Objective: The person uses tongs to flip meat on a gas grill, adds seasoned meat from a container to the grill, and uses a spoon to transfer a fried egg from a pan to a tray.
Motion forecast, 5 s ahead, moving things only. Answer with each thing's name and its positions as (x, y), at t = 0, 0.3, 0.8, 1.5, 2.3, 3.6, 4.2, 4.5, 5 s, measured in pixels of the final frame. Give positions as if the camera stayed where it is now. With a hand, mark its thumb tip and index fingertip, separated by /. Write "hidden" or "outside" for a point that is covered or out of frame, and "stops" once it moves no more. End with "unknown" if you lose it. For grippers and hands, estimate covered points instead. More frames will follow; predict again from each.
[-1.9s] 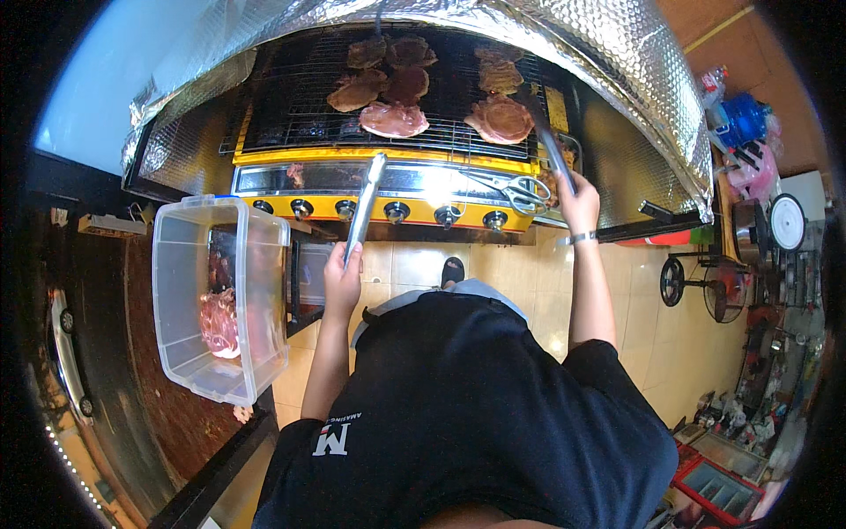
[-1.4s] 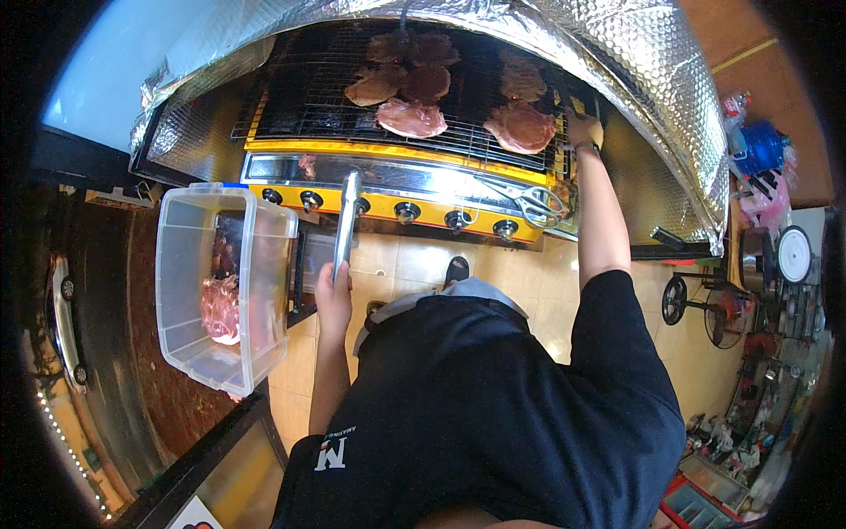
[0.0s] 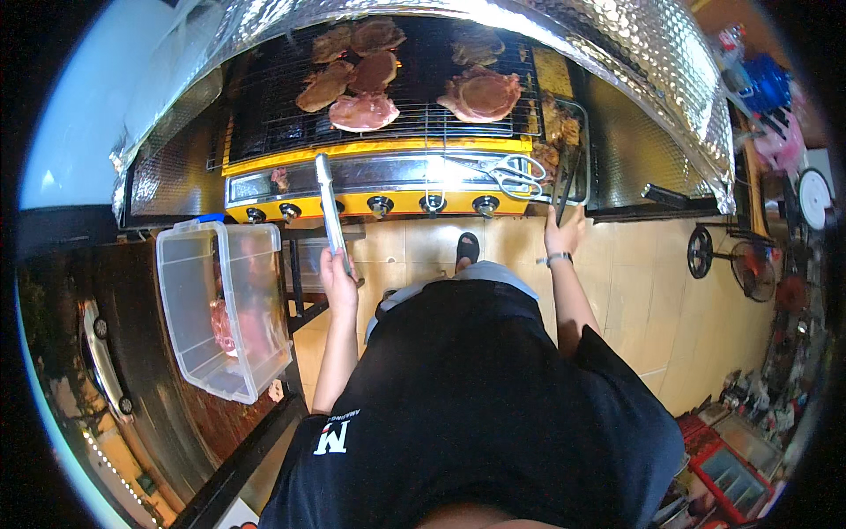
shiny steel tongs: (329, 209) (291, 183) (238, 141) (236, 154) (236, 154) hidden hidden hidden hidden
left hand: (337, 248)/(343, 252) (310, 215)/(316, 217) (260, 155)/(246, 164) (394, 202)/(406, 214) (343, 205)/(354, 218) (550, 254)/(541, 257) (673, 185)/(671, 185) (709, 141)/(705, 146) (706, 66)/(690, 46)
right hand: (552, 207)/(574, 205) (532, 226)/(540, 234) (534, 276)/(532, 278) (516, 324)/(518, 328) (505, 349)/(508, 355) (593, 335)/(588, 339) (681, 316)/(680, 315) (679, 299)/(677, 297) (733, 242)/(730, 243)

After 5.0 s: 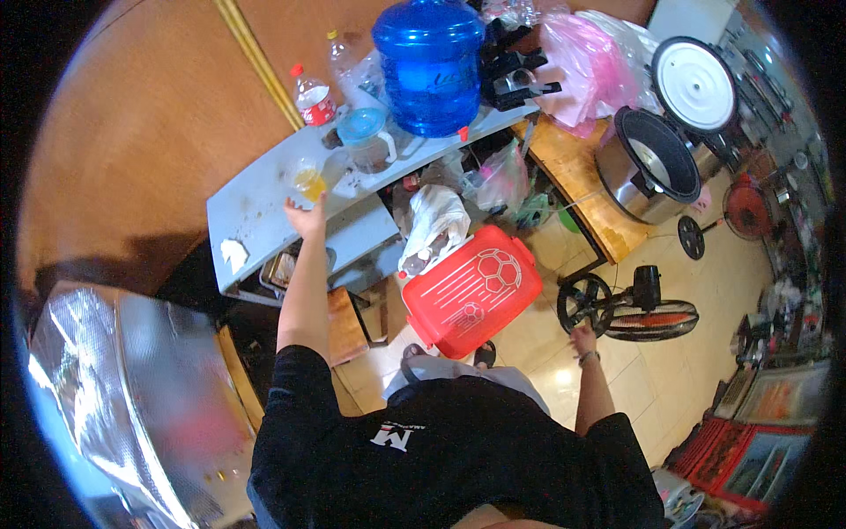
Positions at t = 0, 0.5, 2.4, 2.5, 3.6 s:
clear plastic cup of iced drink: (308, 181) (329, 181) (419, 418) (420, 414) hidden
left hand: (323, 189)/(290, 192) (341, 179)/(320, 168) (456, 445)/(419, 344) (456, 443)/(412, 344) unknown
right hand: (573, 329)/(571, 332) (519, 368)/(519, 371) (424, 526)/(406, 508) (433, 523)/(410, 506) (537, 383)/(540, 386)

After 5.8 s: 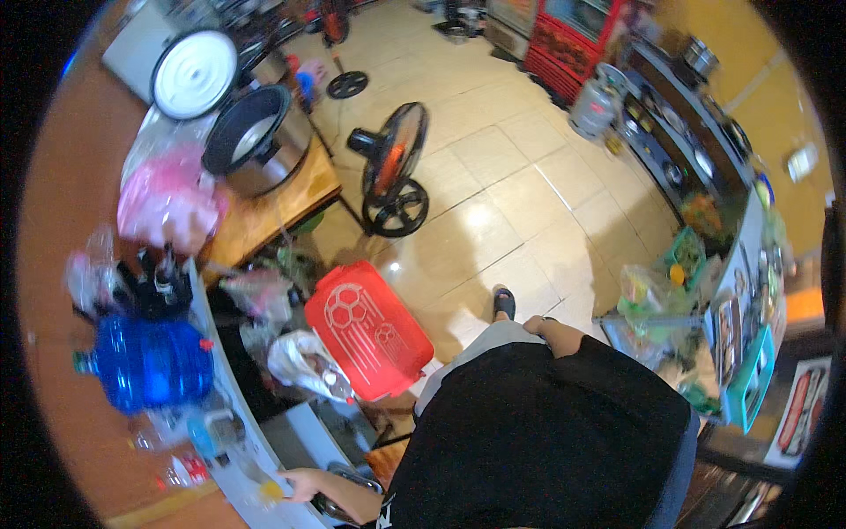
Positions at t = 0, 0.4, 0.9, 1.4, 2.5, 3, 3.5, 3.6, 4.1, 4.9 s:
slotted metal spoon: hidden hidden hidden (714, 107) (714, 107) (714, 107) (714, 107) (714, 107) (730, 111) (741, 133)
left hand: (278, 472)/(278, 493) (441, 355)/(433, 358) (454, 268)/(449, 273) (508, 192)/(507, 195) (587, 252)/(585, 262) (621, 125)/(614, 124) (615, 118)/(612, 122) (617, 129)/(615, 133) (634, 140)/(629, 142) (644, 143)/(639, 147)
right hand: (519, 331)/(526, 334) (519, 314)/(518, 314) (593, 286)/(594, 296) (578, 306)/(574, 320) (520, 295)/(513, 295) (637, 263)/(635, 269) (706, 132)/(708, 129) (706, 123)/(707, 118) (737, 122)/(735, 122) (746, 138)/(744, 138)

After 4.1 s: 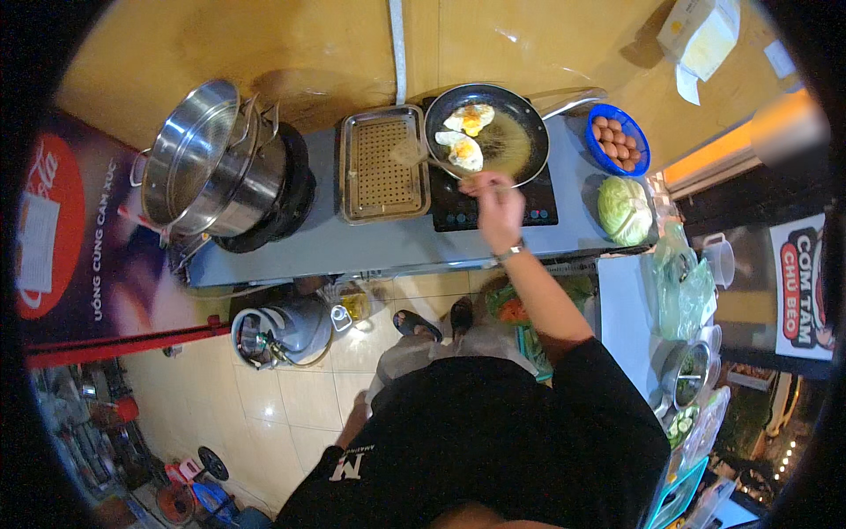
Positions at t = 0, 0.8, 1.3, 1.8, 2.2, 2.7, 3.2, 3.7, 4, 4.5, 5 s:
slotted metal spoon: (434, 161) (502, 129) (494, 133) (409, 146) (520, 119) (491, 132) (490, 139) (455, 150) (412, 178) (406, 153) (407, 188)
fried egg with broken yolk: (471, 119) (471, 119) (445, 109) (363, 144) stops
oval fried egg with round yolk: (461, 149) (461, 149) (461, 149) (461, 149) (461, 149) (444, 146) (441, 148) (400, 148) (367, 189) stops
left hand: (375, 382)/(375, 384) (386, 373)/(387, 375) (370, 327)/(370, 332) (350, 356)/(351, 357) (361, 343)/(361, 345) (385, 362)/(390, 363) (379, 360)/(383, 360) (361, 352)/(366, 350) (349, 347)/(353, 347) (347, 346)/(350, 346) (356, 358)/(356, 356)
right hand: (479, 179)/(475, 180) (527, 131)/(522, 133) (537, 144)/(530, 144) (432, 134)/(429, 138) (559, 104)/(553, 109) (530, 112)/(525, 118) (535, 124)/(528, 130) (514, 145)/(505, 150) (438, 172)/(435, 175) (413, 168)/(414, 165) (461, 316)/(471, 296)

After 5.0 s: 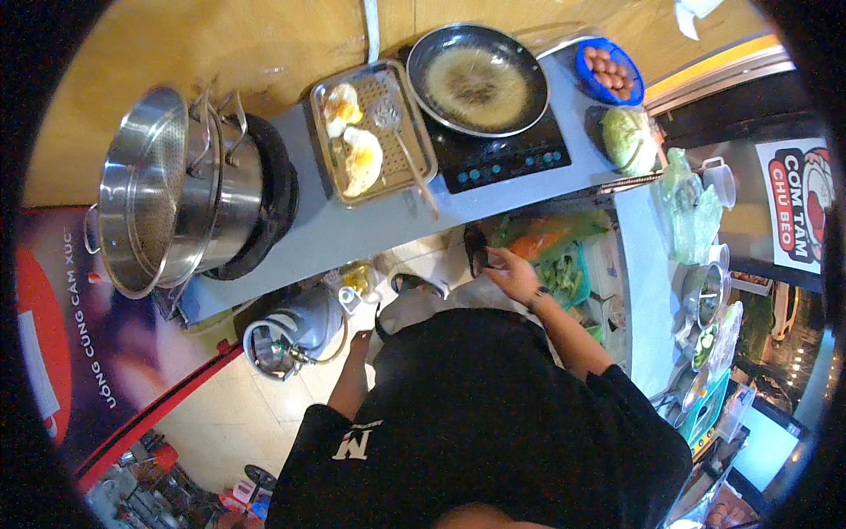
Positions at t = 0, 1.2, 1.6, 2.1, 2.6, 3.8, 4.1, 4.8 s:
large cooking oil bottle: (356, 282) (382, 299) (540, 402) (633, 382) (581, 224) (579, 175) (562, 174) (551, 251)
left hand: (376, 335)/(375, 333) (402, 312)/(389, 314) (520, 450)/(509, 446) (668, 374)/(662, 355) (581, 170)/(565, 136) (547, 115)/(532, 99) (558, 122)/(538, 99) (572, 307)/(568, 275)
right hand: (487, 272)/(491, 249) (523, 357)/(525, 354) (534, 318)/(519, 311) unknown

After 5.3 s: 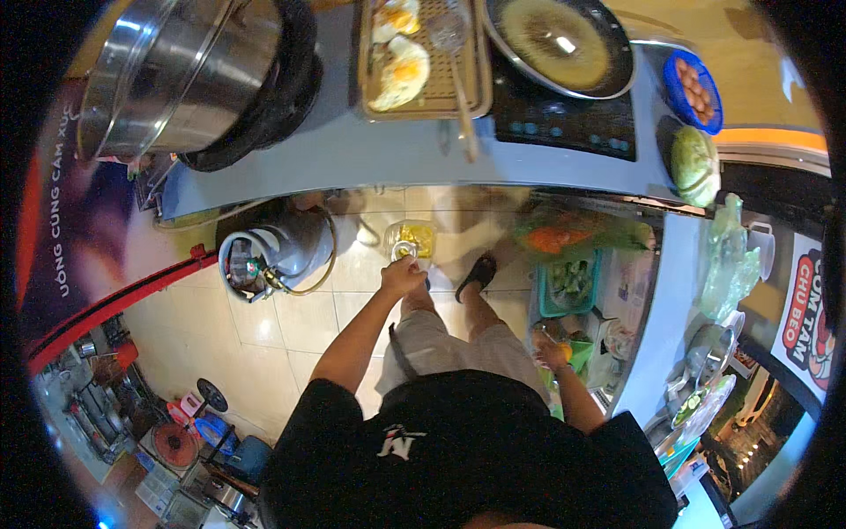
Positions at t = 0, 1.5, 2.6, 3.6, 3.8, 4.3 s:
large cooking oil bottle: (411, 243) (360, 218) stops
left hand: (425, 273)/(413, 267) (337, 287)/(336, 287) (359, 274)/(356, 271) (368, 253)/(365, 254) stops
right hand: (543, 341)/(536, 345) (573, 186)/(593, 140) (512, 176)/(512, 120) (509, 177)/(514, 120) (507, 178)/(512, 122) (521, 230)/(531, 238)

